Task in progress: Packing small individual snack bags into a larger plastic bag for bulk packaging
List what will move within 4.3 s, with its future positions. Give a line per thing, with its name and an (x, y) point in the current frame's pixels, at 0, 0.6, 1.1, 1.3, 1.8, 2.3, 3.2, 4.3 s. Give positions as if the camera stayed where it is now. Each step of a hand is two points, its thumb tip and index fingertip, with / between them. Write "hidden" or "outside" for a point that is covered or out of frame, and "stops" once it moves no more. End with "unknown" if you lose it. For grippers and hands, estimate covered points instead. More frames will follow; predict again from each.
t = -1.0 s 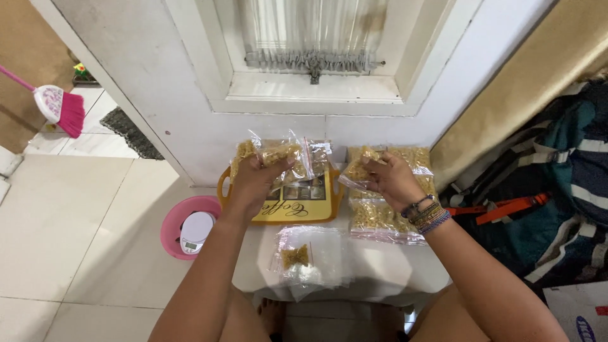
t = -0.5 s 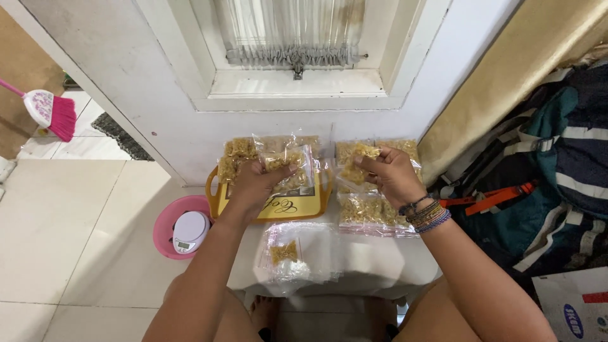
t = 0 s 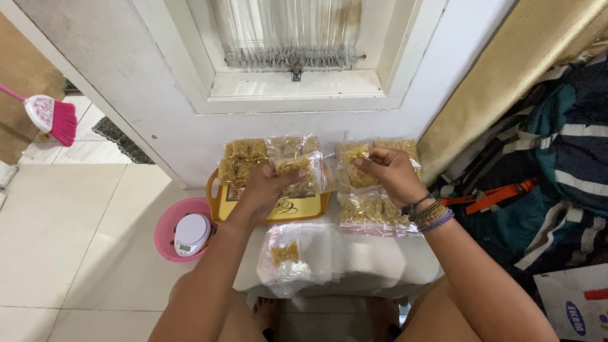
clear zip bag holding snack packets: (296, 169) (302, 178) (308, 183) (317, 186) stops
small yellow snack packet: (357, 164) (348, 160) (350, 160) (352, 166) (354, 164) (342, 168) (337, 167) (318, 167)
left hand: (293, 179)/(290, 172) (308, 181)/(304, 173) (324, 173)/(306, 178) (327, 183)/(312, 190) (320, 186)/(318, 179) (321, 183)/(318, 178) (315, 167)/(316, 182) (324, 174)/(321, 181)
right hand: (357, 159)/(360, 162) (356, 158)/(354, 150) (359, 156)/(357, 148) (361, 164)/(357, 155) (370, 166)/(363, 155) (356, 168)/(352, 154) (355, 166)/(364, 160) (344, 169)/(338, 169)

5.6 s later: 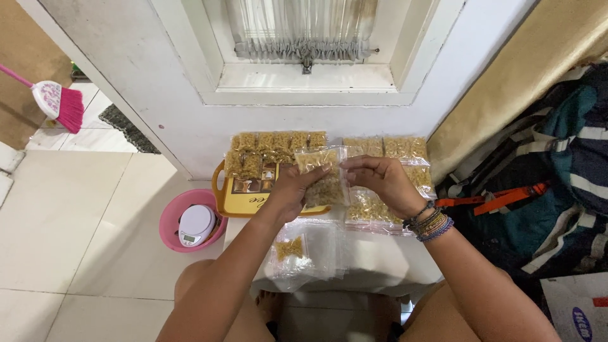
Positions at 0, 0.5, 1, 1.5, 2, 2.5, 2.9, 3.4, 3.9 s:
clear zip bag holding snack packets: (322, 177) (322, 177) (320, 178) (320, 177) (324, 179) (316, 187) (311, 197) (329, 180) (336, 182)
left hand: (328, 171)/(324, 172) (325, 169)/(318, 173) (319, 173)/(314, 172) (324, 168)/(318, 169) (321, 161)/(316, 176) (323, 177)/(308, 180) (316, 191)/(313, 189) (340, 172)/(333, 171) (334, 176)/(334, 177)
right hand: (349, 177)/(342, 165) (355, 169)/(353, 162) (347, 173)/(349, 162) (349, 170)/(349, 162) (349, 175)/(347, 167) (348, 183)/(343, 178) (359, 192)/(357, 185) (359, 177)/(357, 170) (356, 172)/(359, 168)

